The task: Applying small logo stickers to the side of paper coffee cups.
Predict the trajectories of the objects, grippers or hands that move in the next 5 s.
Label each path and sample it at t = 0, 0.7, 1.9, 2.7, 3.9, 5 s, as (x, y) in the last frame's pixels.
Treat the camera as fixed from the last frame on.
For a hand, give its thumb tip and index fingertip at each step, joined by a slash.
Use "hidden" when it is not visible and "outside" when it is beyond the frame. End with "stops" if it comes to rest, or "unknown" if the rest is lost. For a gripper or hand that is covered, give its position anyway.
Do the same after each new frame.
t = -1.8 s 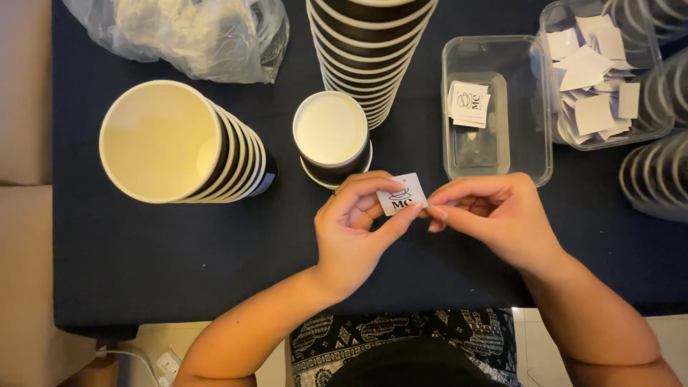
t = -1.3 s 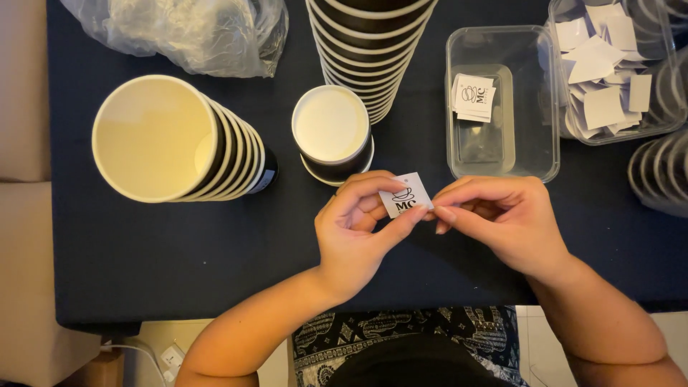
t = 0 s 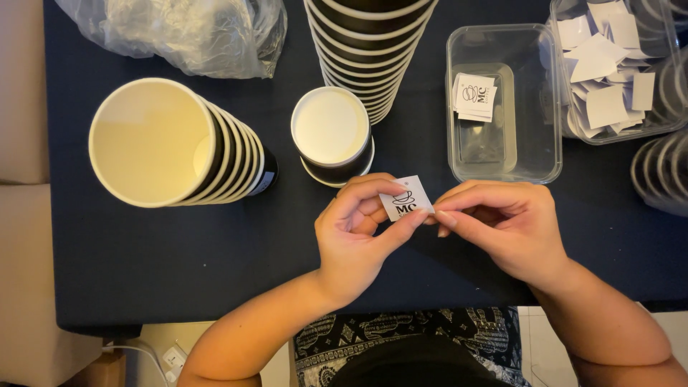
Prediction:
white MC logo sticker: (406, 199) (431, 195) (477, 183) hidden (619, 158) (495, 206)
black paper cup: (333, 138) (333, 138) (333, 138) (461, 171) (438, 213) (431, 192)
left hand: (421, 217)/(400, 191) (415, 206)/(419, 204) (404, 240)/(326, 214) (401, 202)/(345, 141) (388, 208)/(411, 162) (411, 207)/(424, 170)
right hand: (436, 217)/(433, 219) (458, 208)/(457, 210) (493, 196)/(488, 201) (474, 201)/outside (644, 189)/(616, 171) (527, 207)/(522, 197)

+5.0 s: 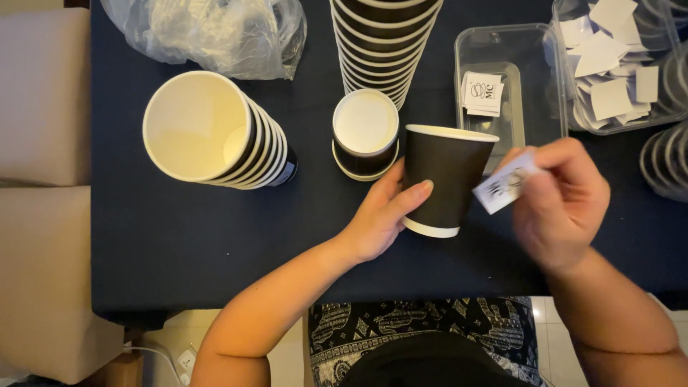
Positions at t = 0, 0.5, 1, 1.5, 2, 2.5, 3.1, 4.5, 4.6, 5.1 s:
white MC logo sticker: (506, 182) (452, 198) (451, 195) (444, 200) (444, 194) (437, 183) hidden hidden hidden hidden
black paper cup: (444, 180) (438, 183) (437, 182) (441, 192) (436, 183) (434, 183) (287, 202) (187, 119) stops
left hand: (426, 188)/(437, 156) (422, 184)/(433, 154) (438, 201)/(427, 149) (425, 194)/(434, 167) (416, 183)/(425, 152) (397, 168)/(429, 161) (332, 236)/(308, 137) (420, 164)/(441, 159) (425, 168)/(438, 162) (440, 181)/(444, 168)
right hand: (536, 179)/(532, 173) (466, 189)/(473, 192) (460, 190)/(474, 196) (456, 186)/(505, 183) (439, 188)/(491, 199) (425, 207)/(487, 195) (489, 109)/(489, 78) (463, 169)/(458, 161) (461, 170)/(457, 162) (459, 172)/(461, 169)

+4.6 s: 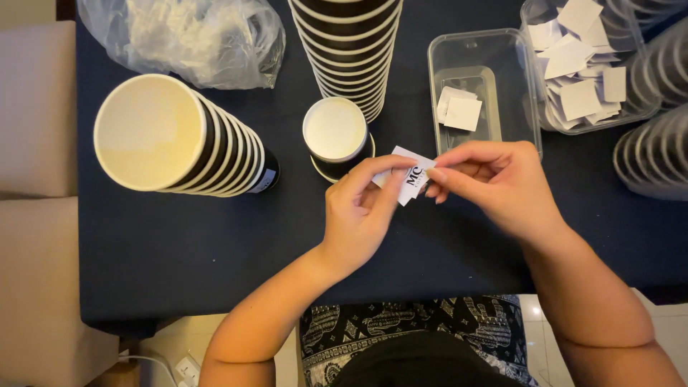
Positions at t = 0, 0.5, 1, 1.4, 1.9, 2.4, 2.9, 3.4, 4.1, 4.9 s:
white MC logo sticker: (409, 175) (402, 175) (392, 171) (392, 172) (393, 173) (393, 173) (394, 173) (394, 172) (394, 173) (521, 82)
white MC logo sticker: (393, 178) (390, 170) (386, 162) (386, 162) hidden hidden hidden hidden hidden (421, 148)
left hand: (398, 175)/(410, 169) (412, 188)/(415, 175) (411, 184)/(408, 170) (413, 185)/(410, 172) (415, 186)/(409, 175) (414, 187)/(410, 172) (415, 187)/(411, 175) (414, 186)/(410, 173) (415, 186)/(409, 172) (429, 171)/(446, 156)
right hand: (434, 176)/(430, 168) (432, 178)/(434, 175) (430, 181)/(424, 178) (432, 185)/(426, 181) (431, 186)/(429, 185) (432, 186)/(428, 185) (431, 184)/(429, 187) (432, 183)/(429, 185) (432, 184)/(429, 185) (558, 100)/(561, 106)

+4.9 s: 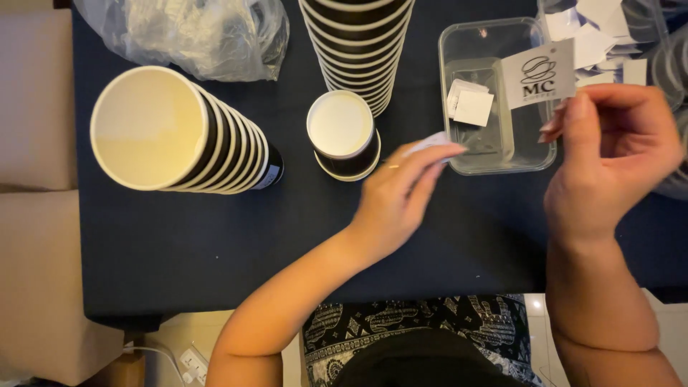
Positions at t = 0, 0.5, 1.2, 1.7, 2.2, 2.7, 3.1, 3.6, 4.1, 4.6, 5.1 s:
black paper cup: (343, 134) (343, 134) (343, 134) (343, 134) (343, 134) (358, 146) (469, 129) (437, 149) (432, 172) (433, 175) (441, 184)
white MC logo sticker: (539, 74) (494, 83) (472, 132) (414, 170) (395, 140) (321, 96) (503, 281) (508, 180) (452, 193) (450, 192) (451, 198)
white MC logo sticker: (430, 143) (477, 136) stops
white sticker backing paper: hidden hidden (627, 11) (607, 51) stops
left hand: (439, 167)/(457, 151) (480, 140)/(471, 103) (435, 165)/(438, 145) (408, 207)/(394, 201) (372, 209)/(283, 175) (376, 188)/(315, 127) (414, 296)/(408, 211) (429, 184)/(440, 157) (423, 208)/(423, 163) (431, 206)/(429, 166) (434, 205)/(432, 167)
right hand: (579, 93)/(581, 100) (532, 105)/(532, 110) (641, 50)/(639, 53) (497, 177)/(481, 150) (422, 144)/(432, 135) (338, 197)/(367, 103) (487, 223)/(490, 156) (539, 202)/(538, 168) (473, 186)/(483, 190) (468, 188)/(481, 192) (453, 187)/(486, 193)

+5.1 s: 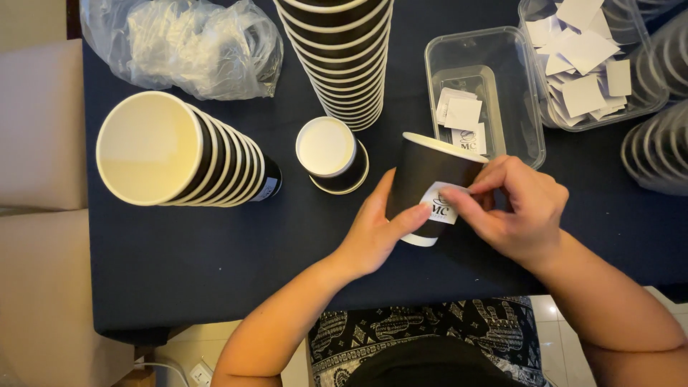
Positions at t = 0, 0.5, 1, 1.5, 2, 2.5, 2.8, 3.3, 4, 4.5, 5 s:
black paper cup: (433, 188) (431, 190) (429, 190) (437, 194) (391, 190) outside (82, 107) (141, 144) stops
white MC logo sticker: (442, 202) (444, 201) (431, 193) (445, 207) (325, 177) (132, 129) (167, 120) hidden hidden hidden hidden
white MC logo sticker: (469, 140) (469, 140) (469, 140) (469, 140) (469, 140) (470, 146) (468, 154) (470, 145) (420, 158) stops
left hand: (425, 209)/(424, 173) (426, 211)/(420, 173) (414, 199)/(429, 177) (433, 223)/(422, 173) (400, 259)/(373, 197) (147, 147)/outside (182, 141)/(22, 154) (439, 207)/(437, 187) (428, 180)/(421, 158) stops
right hand: (443, 191)/(475, 195) (442, 194)/(480, 191) (431, 210)/(488, 190) (450, 213)/(510, 181) (544, 79)/(530, 121) (467, 163)/(483, 131) (481, 159)/(488, 136) (490, 132)/(492, 123) (447, 183)/(444, 177) stops

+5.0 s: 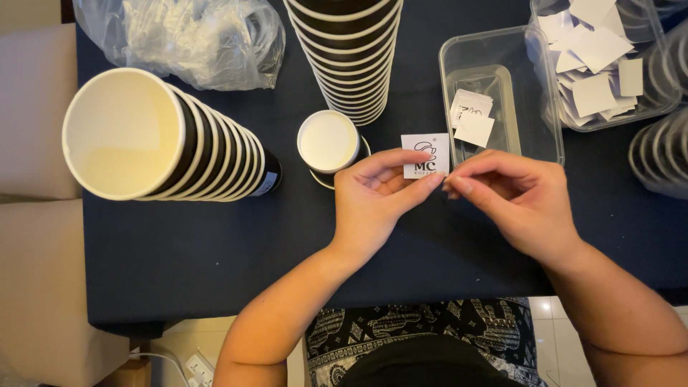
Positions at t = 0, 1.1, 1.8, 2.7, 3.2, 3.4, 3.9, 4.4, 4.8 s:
black paper cup: (332, 147) (332, 147) (332, 147) (332, 147) (332, 147) (332, 147) (332, 147) (399, 148) (441, 150)
white MC logo sticker: (426, 156) (427, 157) (427, 157) (449, 182) (430, 181) (434, 185) (325, 121) (470, 105) (623, 49)
white sticker backing paper: hidden hidden hidden (493, 156) (596, 31) (596, 31) (596, 31) (596, 31) hidden
left hand: (436, 183)/(427, 157) (438, 184)/(428, 159) (437, 185)/(428, 159) (424, 204)/(420, 192) (407, 223)/(408, 211) (412, 219)/(416, 216) (345, 292)/(337, 270) (419, 302)/(383, 242) (398, 152)/(408, 129)
right hand: (456, 185)/(451, 183) (457, 186)/(453, 181) (454, 185)/(453, 181) (515, 148)/(513, 145) (557, 90)/(536, 109) (475, 185)/(472, 175) (360, 196)/(367, 120) (408, 181)/(442, 106) (452, 187)/(454, 135)

